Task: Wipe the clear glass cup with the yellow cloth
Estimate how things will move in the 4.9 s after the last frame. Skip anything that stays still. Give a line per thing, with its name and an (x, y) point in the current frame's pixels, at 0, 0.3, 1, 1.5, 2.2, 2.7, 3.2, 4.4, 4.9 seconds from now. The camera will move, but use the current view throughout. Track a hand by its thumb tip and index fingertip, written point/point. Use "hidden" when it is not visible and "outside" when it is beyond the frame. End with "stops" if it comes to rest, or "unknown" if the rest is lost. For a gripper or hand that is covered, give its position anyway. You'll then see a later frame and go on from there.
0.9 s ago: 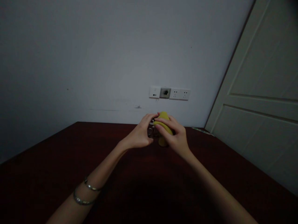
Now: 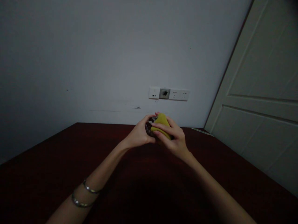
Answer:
yellow cloth: (162, 125) (164, 129) (163, 126) (165, 127) (160, 124) (165, 130) (165, 128) (167, 127) (167, 127)
left hand: (159, 142)/(158, 117) (160, 144)/(158, 119) (162, 138)/(159, 121) (162, 137)/(159, 122) (159, 137)/(156, 122) (160, 142)/(159, 121) (160, 131)/(160, 128) (166, 141)/(161, 116) (164, 141)/(160, 116)
right hand: (156, 132)/(152, 124) (159, 125)/(156, 118) (159, 131)/(157, 122) (161, 126)/(159, 119) (156, 130)/(152, 125) (160, 124)/(156, 119) (154, 142)/(156, 117) (166, 119)/(162, 115) (165, 119)/(162, 113)

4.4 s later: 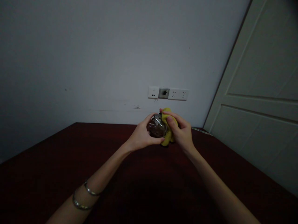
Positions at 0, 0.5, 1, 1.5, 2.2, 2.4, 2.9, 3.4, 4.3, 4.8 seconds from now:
yellow cloth: (168, 126) (168, 127) (169, 126) (168, 128) (162, 124) (166, 127) (166, 128) (170, 127) (167, 126) (165, 124)
left hand: (166, 140)/(162, 115) (165, 140)/(160, 115) (166, 138)/(160, 115) (163, 140)/(160, 114) (159, 140)/(156, 115) (163, 140)/(157, 117) (162, 141)/(158, 116) (166, 139)/(162, 122) (162, 142)/(156, 117) (162, 141)/(158, 117)
right hand: (166, 118)/(162, 115) (166, 118)/(163, 113) (167, 121)/(166, 114) (164, 121)/(161, 116) (158, 130)/(154, 124) (161, 124)/(158, 118) (162, 123)/(159, 117) (168, 134)/(163, 113) (157, 132)/(161, 112) (161, 129)/(156, 122)

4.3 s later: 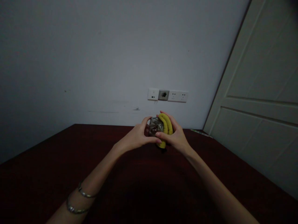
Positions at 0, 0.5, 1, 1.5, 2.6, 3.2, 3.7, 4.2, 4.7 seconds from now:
yellow cloth: (166, 128) (163, 125) (162, 124) (166, 126) (164, 123) (168, 125) (169, 125) (172, 123) (165, 122)
left hand: (161, 144)/(155, 118) (161, 143)/(157, 118) (159, 141)/(157, 117) (161, 143)/(158, 117) (163, 138)/(154, 117) (164, 134)/(156, 117) (162, 145)/(164, 123) (167, 143)/(161, 118) (162, 142)/(159, 117)
right hand: (155, 133)/(160, 112) (159, 130)/(155, 123) (158, 131)/(153, 124) (160, 124)/(156, 118) (160, 128)/(156, 120) (155, 142)/(162, 111) (157, 131)/(165, 109) (162, 124)/(167, 105) (162, 129)/(156, 113)

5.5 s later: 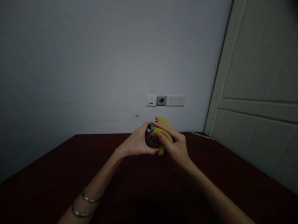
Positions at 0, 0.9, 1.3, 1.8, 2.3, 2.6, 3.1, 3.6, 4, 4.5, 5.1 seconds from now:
left hand: (159, 151)/(158, 125) (161, 148)/(157, 128) (164, 147)/(156, 132) (164, 149)/(160, 130) (162, 151)/(160, 130) (160, 147)/(156, 129) (161, 150)/(157, 129) (161, 141)/(160, 131) (156, 144)/(160, 133) (161, 148)/(159, 127) (161, 155)/(161, 125)
right hand: (157, 134)/(154, 125) (156, 135)/(152, 126) (160, 129)/(156, 122) (163, 130)/(159, 121) (164, 128)/(159, 120) (158, 135)/(155, 126) (157, 135)/(153, 127) (154, 151)/(159, 121) (155, 146)/(160, 119) (163, 131)/(161, 116) (161, 130)/(157, 121)

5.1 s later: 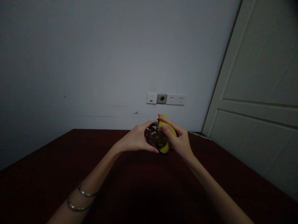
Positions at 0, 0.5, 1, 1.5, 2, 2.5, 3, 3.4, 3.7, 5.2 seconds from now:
left hand: (160, 153)/(161, 123) (160, 150)/(159, 125) (160, 149)/(159, 127) (158, 150)/(159, 123) (157, 147)/(160, 126) (161, 142)/(161, 125) (160, 148)/(159, 127) (160, 145)/(159, 126) (158, 142)/(160, 129) (159, 150)/(158, 123)

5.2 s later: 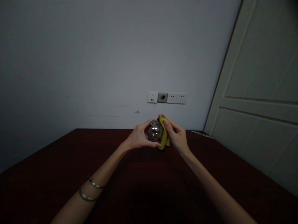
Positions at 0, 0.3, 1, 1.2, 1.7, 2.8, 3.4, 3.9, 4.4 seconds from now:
clear glass cup: (155, 131) (154, 129) (154, 133) (152, 132) (150, 127) (153, 131) (152, 124) (156, 128) (154, 128)
yellow cloth: (165, 133) (166, 129) (165, 130) (163, 128) (162, 127) (165, 130) (165, 130) (167, 129) (165, 131)
left hand: (161, 147)/(159, 121) (161, 145)/(158, 118) (156, 144)/(158, 120) (158, 145)/(158, 119) (159, 141)/(157, 120) (161, 147)/(160, 120) (162, 132)/(160, 124) (157, 145)/(153, 117) (161, 144)/(156, 117)
right hand: (163, 123)/(161, 115) (162, 126)/(160, 117) (159, 129)/(157, 120) (158, 131)/(156, 122) (157, 132)/(155, 124) (161, 126)/(159, 118) (152, 147)/(164, 112) (153, 138)/(163, 110) (166, 126)/(162, 112)

